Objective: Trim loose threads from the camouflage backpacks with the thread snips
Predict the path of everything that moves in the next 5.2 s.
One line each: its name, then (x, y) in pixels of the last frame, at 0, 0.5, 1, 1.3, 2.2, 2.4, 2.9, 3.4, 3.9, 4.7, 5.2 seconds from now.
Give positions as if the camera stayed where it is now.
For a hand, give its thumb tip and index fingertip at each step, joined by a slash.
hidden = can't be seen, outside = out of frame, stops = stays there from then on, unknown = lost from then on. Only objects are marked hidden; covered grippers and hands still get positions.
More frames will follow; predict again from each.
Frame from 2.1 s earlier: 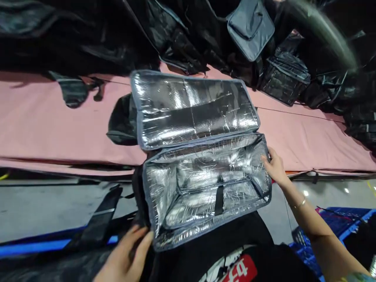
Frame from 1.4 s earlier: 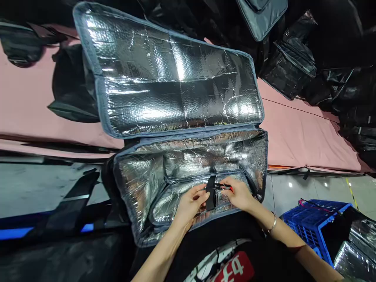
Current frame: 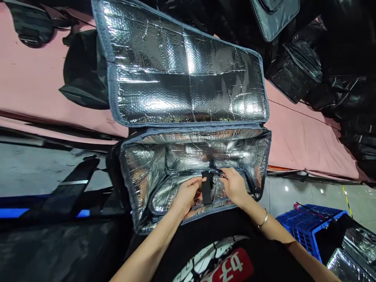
camouflage backpack with foil-lined compartment: (191, 145) (188, 146) (183, 143) (187, 148) (191, 142) (190, 141) (191, 138) (188, 138) (188, 136) (191, 134) (192, 135)
red and black thread snips: (221, 174) (222, 176) (215, 181) (226, 184) (228, 166) (229, 161) (238, 146) (233, 147) (237, 143) (231, 141) (224, 139)
left hand: (208, 181)/(206, 184) (207, 181)/(205, 184) (211, 185)/(210, 181) (143, 202)/(142, 195) (135, 230)/(126, 233) (141, 194)/(142, 200) (221, 137)/(218, 141) (219, 139)/(217, 142) (219, 138)/(217, 140) (223, 132)/(219, 136) (215, 129)/(212, 133)
right hand: (222, 177)/(219, 170) (216, 179)/(214, 173) (208, 184)/(211, 184) (218, 181)/(217, 181) (187, 193)/(178, 196) (215, 154)/(212, 159) (230, 131)/(225, 140) (229, 150)/(230, 144) (234, 144)/(233, 141) (232, 144)/(232, 145) (223, 143)/(225, 148)

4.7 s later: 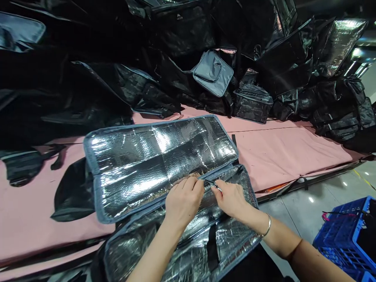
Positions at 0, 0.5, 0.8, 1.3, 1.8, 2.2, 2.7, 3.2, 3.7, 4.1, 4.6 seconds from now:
camouflage backpack with foil-lined compartment: (173, 200) (174, 200) (176, 202) (176, 204) (176, 203) (178, 204) (180, 203) (180, 203) (179, 203) (179, 205) (175, 207)
red and black thread snips: (214, 186) (205, 188) (216, 178) (212, 170) (217, 173) (209, 172) (204, 181) (205, 180) (204, 176) (217, 184) (210, 176)
left hand: (200, 184)/(199, 188) (192, 186)/(192, 189) (193, 196)/(192, 198) (192, 182)/(193, 188) (175, 178)/(180, 185) (184, 189)/(187, 190) (184, 188)/(185, 195) (184, 188)/(182, 196) (183, 190)/(185, 194) (177, 195)/(181, 191) (175, 191)/(179, 191)
right hand: (215, 188)/(216, 189) (205, 193)/(210, 195) (216, 183)/(213, 180) (210, 175)/(213, 177) (221, 173)/(212, 174) (207, 180)/(203, 171) (202, 182)/(198, 180) (198, 183)/(197, 183) (203, 179)/(201, 175) (217, 180)/(211, 185) (214, 173)/(203, 176)

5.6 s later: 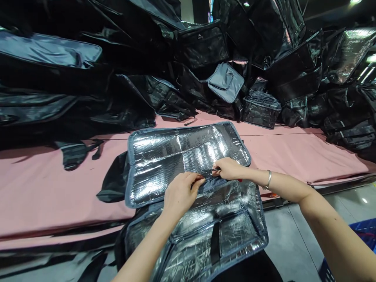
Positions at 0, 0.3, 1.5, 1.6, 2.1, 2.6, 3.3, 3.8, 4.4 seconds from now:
red and black thread snips: (216, 171) (219, 165) (218, 169) (218, 169) (220, 168) (221, 170) (219, 171) (224, 170) (225, 165)
left hand: (202, 179)/(201, 181) (200, 176)/(200, 182) (200, 177)/(200, 183) (200, 177)/(200, 183) (200, 178)/(200, 183) (201, 179)/(200, 184) (201, 179)/(200, 183) (203, 181)/(202, 181) (213, 183)/(213, 184)
right hand: (217, 173)/(216, 176) (217, 170)/(217, 163) (218, 173)/(217, 170) (217, 173)/(217, 170) (218, 169)/(218, 169) (220, 170)/(220, 172) (215, 173)/(217, 173) (230, 172)/(221, 173) (223, 170)/(222, 165)

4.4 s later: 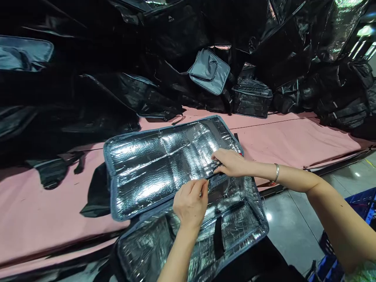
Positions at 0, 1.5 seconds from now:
camouflage backpack with foil-lined compartment: (184, 197) (190, 204)
red and black thread snips: (217, 163) (218, 190)
left hand: (206, 184)/(207, 184) (126, 213)/(137, 216)
right hand: (216, 168)/(214, 163) (220, 189)/(207, 188)

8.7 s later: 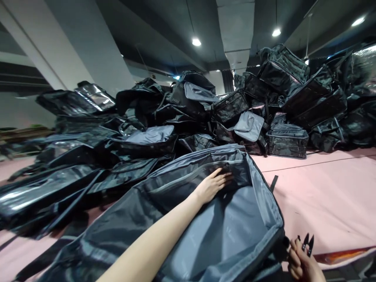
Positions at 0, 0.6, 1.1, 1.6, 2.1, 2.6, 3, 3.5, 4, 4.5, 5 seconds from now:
camouflage backpack with foil-lined compartment: (188, 223) (189, 217) (191, 223) (191, 218) (177, 240) (182, 241) (179, 254) (180, 249) (178, 247) (173, 254) (177, 255)
red and black thread snips: (307, 248) (299, 215) (291, 180) (261, 160) (258, 159) (251, 154) (233, 168) (222, 162) (216, 162) (224, 158) (190, 178)
left hand: (222, 188)/(232, 182) (221, 190)/(232, 184) (223, 177)/(232, 176) (242, 184)/(243, 184) (218, 189)/(220, 188) (120, 233)/(142, 215) (123, 210)/(119, 215) (136, 202)/(138, 197) (182, 182)/(182, 189) (181, 185)/(182, 191) (178, 193)/(181, 196)

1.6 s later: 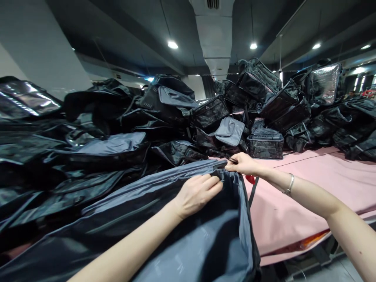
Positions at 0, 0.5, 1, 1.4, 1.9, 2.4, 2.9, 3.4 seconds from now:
camouflage backpack with foil-lined compartment: (164, 227) (149, 254) (155, 255) (151, 268) (152, 262) (150, 261) (145, 268) (149, 268)
red and black thread snips: (236, 163) (234, 162) (228, 159) (210, 173) (199, 168) (193, 169) (200, 164) (165, 187)
left hand: (218, 186)/(220, 187) (195, 196)/(198, 195) (73, 261)/(104, 237) (78, 232)/(73, 240) (98, 220)/(100, 215) (155, 192)/(155, 200) (154, 195)/(155, 202) (150, 203)/(154, 207)
right hand: (226, 169)/(230, 172) (226, 163)/(230, 168) (225, 159)/(227, 163) (211, 174)/(204, 175) (196, 176)/(199, 177) (185, 178)/(188, 171) (169, 182)/(175, 184) (170, 188)/(163, 187)

